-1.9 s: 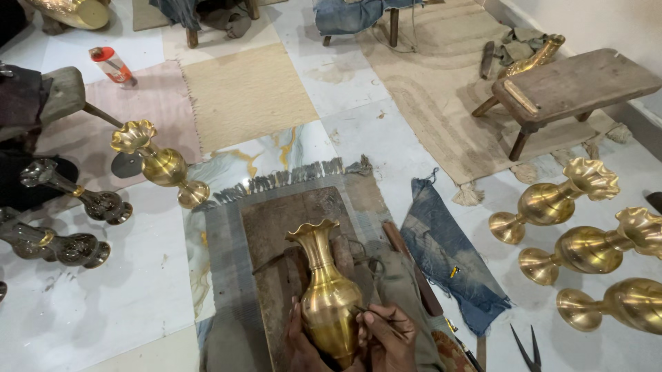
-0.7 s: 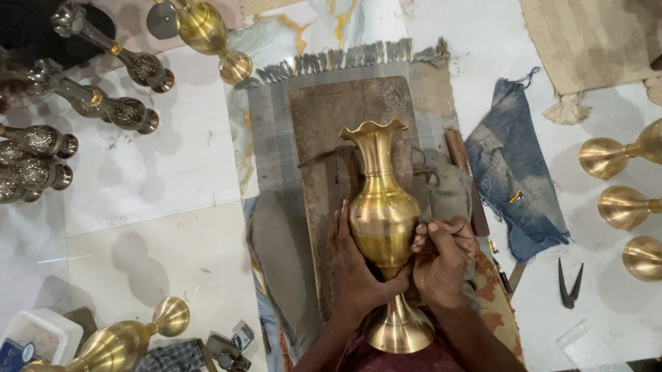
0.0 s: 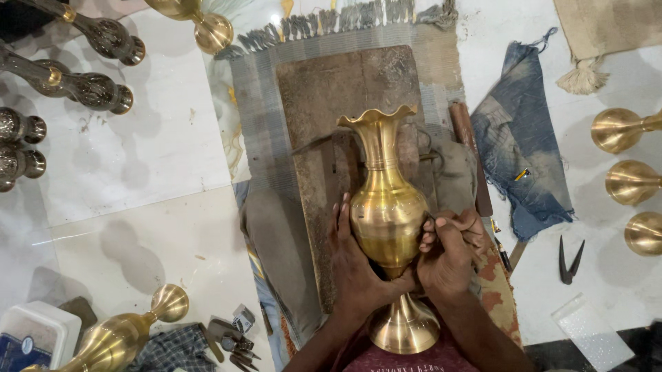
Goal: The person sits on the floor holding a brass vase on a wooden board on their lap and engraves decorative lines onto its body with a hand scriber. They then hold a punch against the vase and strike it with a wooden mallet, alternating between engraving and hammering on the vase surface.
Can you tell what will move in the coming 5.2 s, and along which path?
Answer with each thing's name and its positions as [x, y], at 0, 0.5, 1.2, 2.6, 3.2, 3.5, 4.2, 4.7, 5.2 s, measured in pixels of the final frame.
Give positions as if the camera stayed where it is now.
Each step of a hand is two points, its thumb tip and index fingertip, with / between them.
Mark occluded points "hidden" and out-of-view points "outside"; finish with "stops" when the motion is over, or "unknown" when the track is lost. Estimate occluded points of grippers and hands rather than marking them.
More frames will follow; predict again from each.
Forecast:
brass vase with fluted rim: [389, 219] [390, 223] [390, 221] [399, 225] stops
wooden-handled engraving scriber: [453, 227] [455, 231] [456, 241] [465, 256] [471, 255] [475, 257] [462, 272] [467, 267] [465, 277]
left hand: [414, 265]/[345, 203] [421, 271]/[345, 209] [422, 273]/[347, 206] [422, 277]/[349, 211] [422, 281]/[351, 213] [427, 285]/[351, 214] [428, 286]/[351, 214] [425, 280]/[349, 215] [425, 287]/[348, 212]
right hand: [441, 217]/[453, 224] [443, 224]/[454, 228] [442, 224]/[454, 233] [444, 237]/[434, 238] [457, 238]/[466, 230] [460, 237]/[467, 230] [424, 241]/[444, 253] [442, 238]/[454, 245] [425, 244]/[444, 253]

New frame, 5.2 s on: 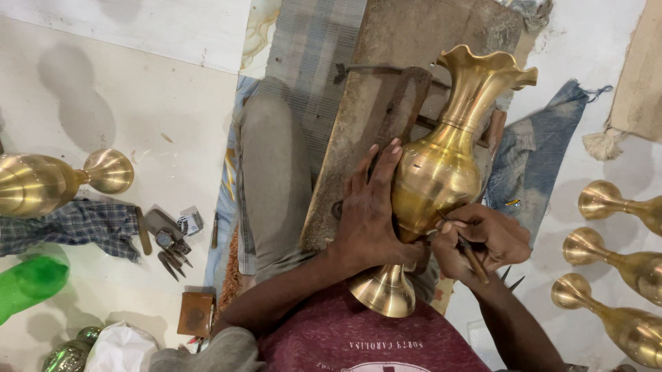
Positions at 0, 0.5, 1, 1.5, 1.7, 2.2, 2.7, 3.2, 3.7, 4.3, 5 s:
brass vase with fluted rim: [437, 182] [436, 181] [435, 181] [423, 186] [422, 187] [422, 187] [427, 187] [435, 185] stops
wooden-handled engraving scriber: [468, 253] [461, 254] [487, 218] [472, 225] [469, 227] [463, 238] [449, 243] [458, 244] [465, 251] [470, 257] [493, 229]
right hand: [443, 211]/[455, 226] [439, 227]/[456, 237] [483, 219]/[491, 218] [465, 208]/[472, 219] [462, 210]/[469, 222] [457, 213]/[462, 223] [435, 216]/[440, 225] [449, 227]/[453, 220] [446, 225]/[434, 220] [446, 223]/[462, 240] [483, 219]/[492, 216]

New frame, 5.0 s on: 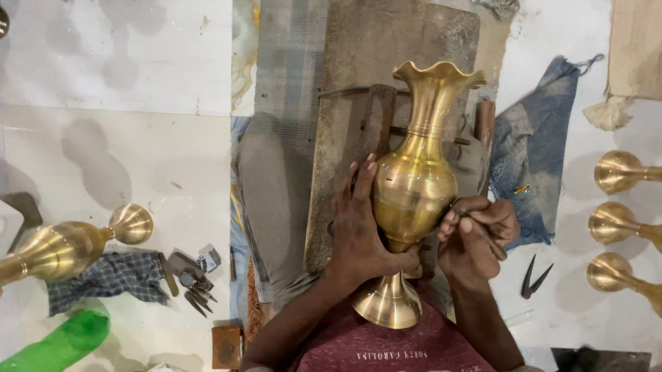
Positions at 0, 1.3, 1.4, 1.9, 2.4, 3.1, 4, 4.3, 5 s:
wooden-handled engraving scriber: [479, 229] [472, 234] [469, 237] [463, 248] [450, 262] [441, 274] [419, 282] [417, 278] [472, 238]
right hand: [467, 221]/[477, 217] [442, 212]/[455, 220] [441, 213]/[455, 224] [440, 223]/[451, 230] [431, 235]/[440, 245] [425, 247]/[411, 245] [411, 249]/[429, 267] [421, 256]/[423, 254] [454, 211]/[466, 217]

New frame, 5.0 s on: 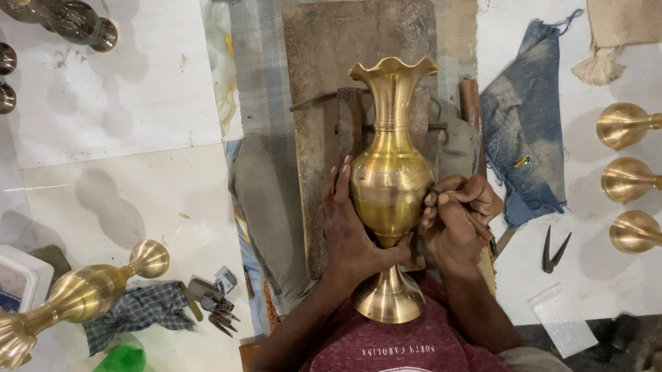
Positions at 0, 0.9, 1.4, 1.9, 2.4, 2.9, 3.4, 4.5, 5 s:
brass vase with fluted rim: [391, 186] [394, 185] [396, 183] [398, 182] [397, 181] [397, 182] [403, 186] stops
wooden-handled engraving scriber: [465, 215] [462, 225] [459, 230] [451, 243] [453, 240] [465, 197] [414, 154] [424, 153] [431, 160]
left hand: [408, 237]/[343, 167] [407, 242]/[344, 164] [410, 240]/[346, 163] [421, 242]/[348, 165] [421, 241]/[348, 164] [409, 235]/[362, 167] [415, 236]/[364, 166] [423, 241]/[367, 170] [422, 242]/[365, 171]
right hand: [444, 191]/[456, 195] [439, 201]/[449, 209] [432, 208]/[447, 212] [419, 211]/[437, 222] [426, 221]/[441, 223] [444, 193]/[450, 192] [397, 186]/[410, 173] [406, 185]/[421, 151] [406, 189]/[424, 164]

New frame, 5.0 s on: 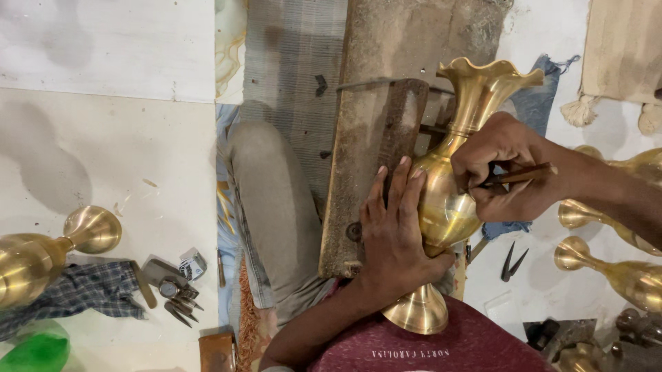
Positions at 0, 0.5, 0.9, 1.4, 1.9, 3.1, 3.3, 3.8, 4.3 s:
brass vase with fluted rim: [448, 196] [447, 195] [445, 194] [444, 194] [443, 195] [441, 196] [441, 196] [438, 195] [433, 194]
wooden-handled engraving scriber: [512, 178] [519, 192] [519, 203] [517, 212] [519, 226] [501, 244] [497, 247] [497, 258] [487, 266]
left hand: [450, 253]/[418, 173] [451, 251]/[416, 173] [442, 250]/[413, 172] [442, 248]/[411, 172] [439, 249]/[409, 171] [445, 246]/[408, 172] [446, 250]/[409, 172] [442, 248]/[403, 174] [441, 249]/[400, 174]
right hand: [472, 201]/[504, 180] [475, 207]/[509, 195] [480, 213]/[510, 208] [479, 226]/[508, 218] [476, 221]/[505, 221] [469, 229]/[487, 232] [466, 230]/[490, 238] [462, 236]/[484, 246] [458, 239]/[477, 251]

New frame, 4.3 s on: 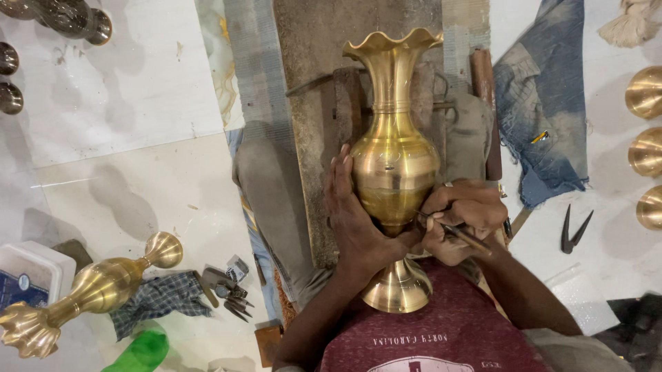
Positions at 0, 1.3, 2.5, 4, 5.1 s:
brass vase with fluted rim: [394, 169] [403, 168] [402, 170] [402, 157] [403, 161]
wooden-handled engraving scriber: [459, 234] [454, 182] [457, 195] [478, 190] [479, 172]
left hand: [423, 223]/[347, 157] [422, 222]/[369, 153] [422, 223]/[360, 158] [424, 222]/[363, 153] [423, 222]/[360, 152]
right hand: [424, 210]/[448, 220] [417, 168]/[430, 168] [426, 192]/[437, 192] [435, 195]/[451, 191] [445, 181]/[457, 179]

